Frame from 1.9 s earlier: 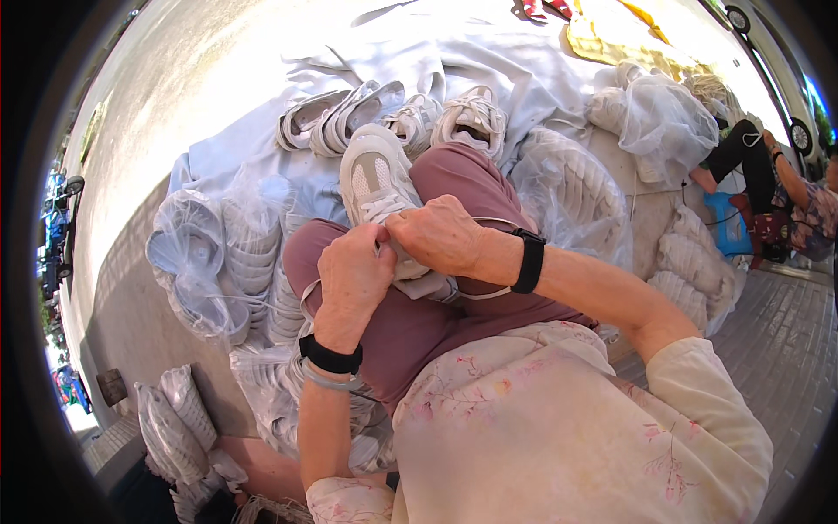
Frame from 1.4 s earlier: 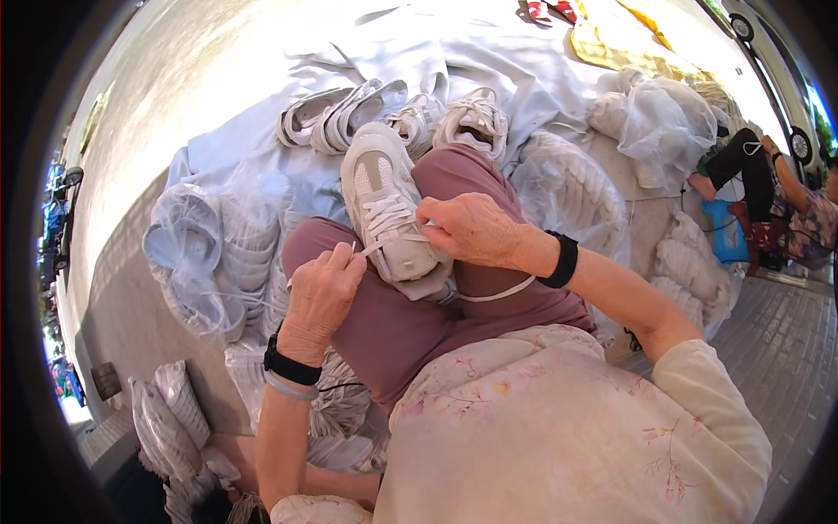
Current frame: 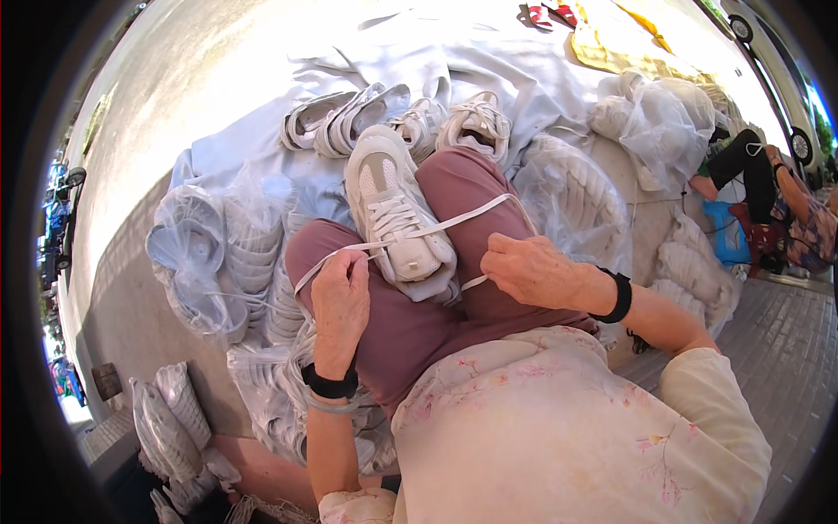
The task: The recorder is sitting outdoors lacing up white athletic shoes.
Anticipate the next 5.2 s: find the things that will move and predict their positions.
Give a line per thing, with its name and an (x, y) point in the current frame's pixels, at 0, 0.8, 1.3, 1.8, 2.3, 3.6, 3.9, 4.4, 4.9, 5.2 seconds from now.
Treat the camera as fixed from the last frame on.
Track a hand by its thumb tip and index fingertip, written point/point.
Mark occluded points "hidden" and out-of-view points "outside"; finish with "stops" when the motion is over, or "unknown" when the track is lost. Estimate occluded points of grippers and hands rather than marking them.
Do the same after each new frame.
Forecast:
flat white shoelace: (397, 233) (397, 232) (396, 234) (394, 225) (389, 221) (397, 217) (398, 215) (395, 216) (383, 222) (392, 233)
left hand: (361, 259)/(360, 257) (367, 251)/(369, 250) (371, 255)/(367, 248) (385, 269)/(367, 247) (368, 263)/(364, 241) (380, 247)/(379, 241) (383, 241)/(380, 233) (393, 256)/(384, 250) (421, 296)/(419, 288) (397, 268)/(409, 267)
right hand: (499, 277)/(500, 274) (475, 264)/(473, 257) (476, 246)/(476, 244) (437, 223)/(439, 221) (435, 227)/(437, 225) (434, 242)/(428, 223) (441, 248)/(426, 230) (431, 235)/(425, 225) (400, 263)/(401, 262) (443, 284)/(443, 299)

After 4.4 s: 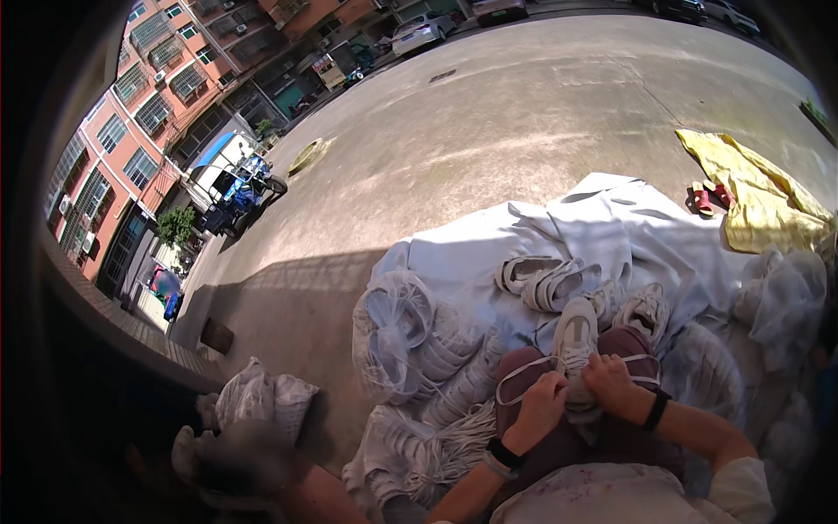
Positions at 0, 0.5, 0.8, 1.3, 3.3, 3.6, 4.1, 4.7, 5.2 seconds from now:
left hand: (567, 388)/(563, 382) (582, 409)/(583, 404) (569, 393)/(575, 397) (588, 386)/(594, 397) (613, 416)/(612, 435) (606, 419)/(603, 440) (489, 399)/(493, 422) (351, 409)/(358, 400) (295, 421)/(301, 412)
right hand: (594, 383)/(593, 376) (577, 387)/(576, 388) (601, 399)/(597, 410) (573, 477)/(567, 478) (590, 408)/(582, 406) (590, 388)/(577, 396) (620, 374)/(617, 389) (670, 366)/(673, 374) (675, 377)/(677, 381)

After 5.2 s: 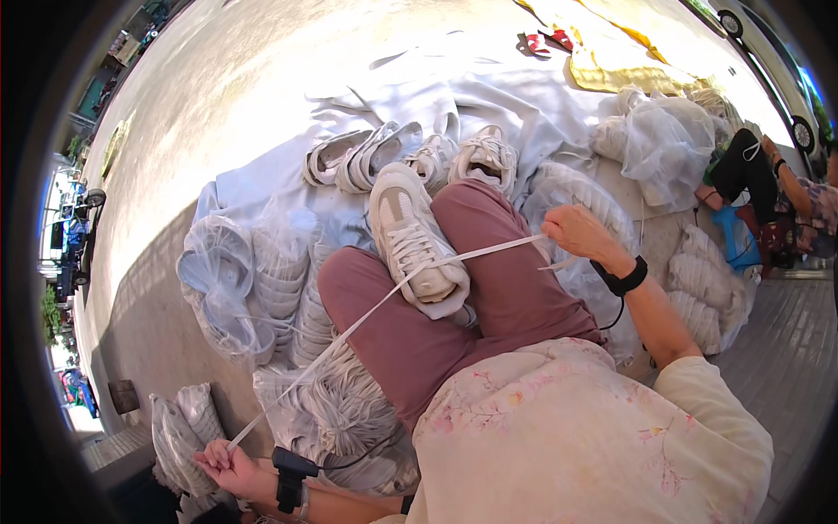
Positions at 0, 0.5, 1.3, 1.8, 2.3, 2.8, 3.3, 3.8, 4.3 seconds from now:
left hand: (195, 458)/(192, 446) (390, 276)/(387, 267) (399, 268)/(400, 277) (397, 275)/(394, 267) (394, 274)/(395, 272) (393, 276)/(396, 279) (399, 273)/(388, 273) (394, 270)/(390, 277) (386, 277)/(382, 281)
right hand: (547, 229)/(552, 233) (444, 261)/(445, 257) (442, 261)/(446, 260) (440, 262)/(435, 251) (439, 261)/(443, 252) (450, 261)/(453, 262) (437, 257)/(445, 250) (449, 261)/(450, 257) (457, 242)/(456, 234)

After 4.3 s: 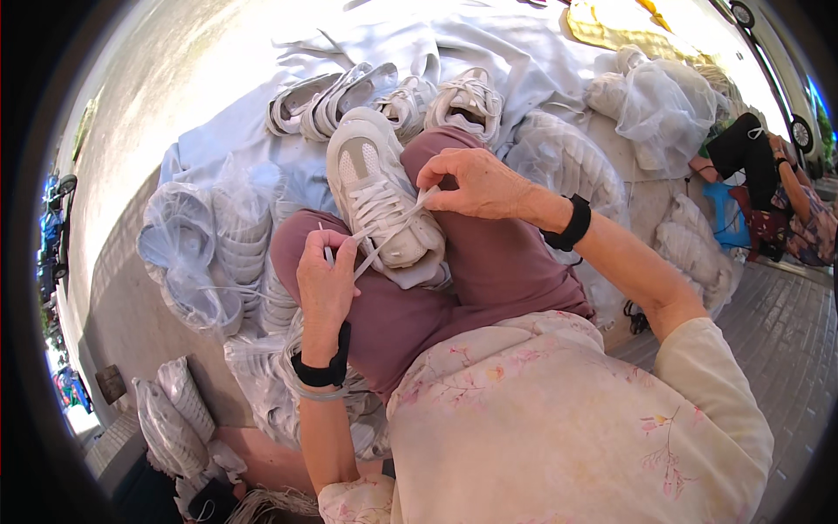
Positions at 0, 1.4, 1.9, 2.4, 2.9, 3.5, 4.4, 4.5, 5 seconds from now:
left hand: (350, 237)/(347, 241) (270, 329)/(264, 334) (344, 266)/(332, 245) (359, 251)/(354, 250) (363, 254)/(358, 254) (362, 240)/(356, 232) (351, 265)/(346, 259) (352, 264)/(347, 259) (365, 229)/(357, 225)
right hand: (434, 196)/(434, 186) (543, 194)/(550, 192) (470, 218)/(467, 200) (427, 253)/(433, 219) (442, 224)/(444, 223) (416, 221)/(418, 214) (447, 232)/(442, 218) (445, 232)/(439, 218) (417, 238)/(402, 213)

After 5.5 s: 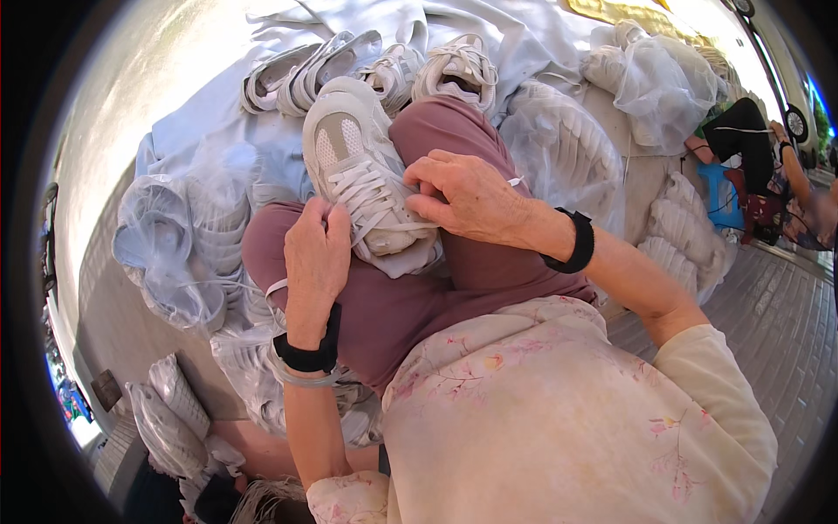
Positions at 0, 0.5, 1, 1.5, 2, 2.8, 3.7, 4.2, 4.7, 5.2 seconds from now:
left hand: (337, 206)/(335, 223) (341, 215)/(337, 230) (348, 213)/(339, 229) (343, 251)/(332, 243) (318, 256)/(314, 250) (343, 251)/(338, 241) (341, 254)/(340, 261) (337, 247)/(346, 249) (338, 236)/(347, 241) (337, 234)/(339, 234)
right hand: (414, 204)/(412, 185) (389, 198)/(394, 190) (389, 198)/(406, 196) (425, 187)/(428, 178) (488, 176)/(487, 154) (439, 230)/(442, 222) (453, 183)/(453, 183) (495, 117)/(486, 123) (630, 46)/(608, 33) (484, 211)/(480, 204)

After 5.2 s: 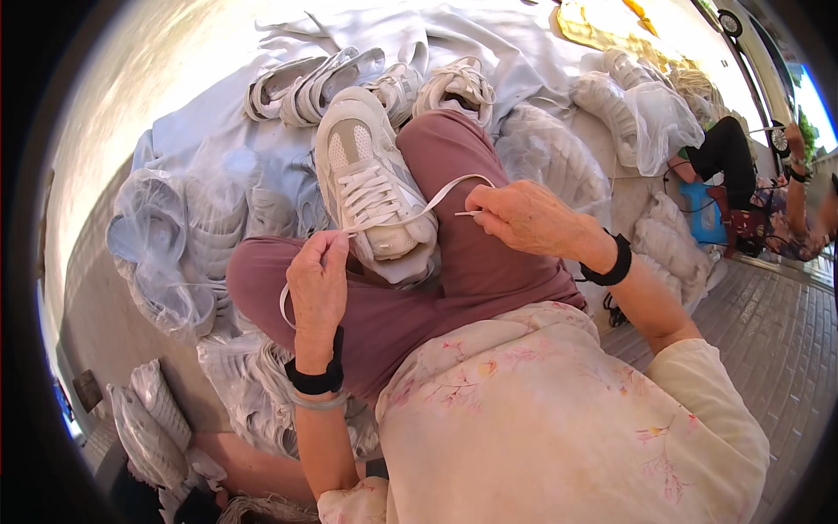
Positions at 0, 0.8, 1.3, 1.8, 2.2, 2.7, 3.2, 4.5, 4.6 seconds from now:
white athletic shoe: (371, 183) (369, 185) (366, 186) (367, 184) (365, 183) (368, 174) (367, 161) (369, 168) (369, 169)
flat white shoelace: (376, 217) (372, 215) (370, 213) (369, 209) (367, 202) (366, 194) (362, 194) (371, 188) (371, 189)
left hand: (340, 237)/(341, 238) (352, 242)/(341, 231) (370, 260)/(346, 235) (353, 252)/(345, 229) (344, 245)/(349, 223) (358, 237)/(359, 225) (359, 232)/(353, 223) (394, 217)/(391, 202) (401, 220)/(394, 207)
right hand: (483, 219)/(479, 213) (430, 206)/(437, 204) (425, 210)/(430, 206) (419, 208)/(428, 205) (415, 201)/(420, 197) (418, 212)/(419, 203) (382, 226)/(382, 216) (413, 225)/(408, 212) (414, 221)/(408, 212)

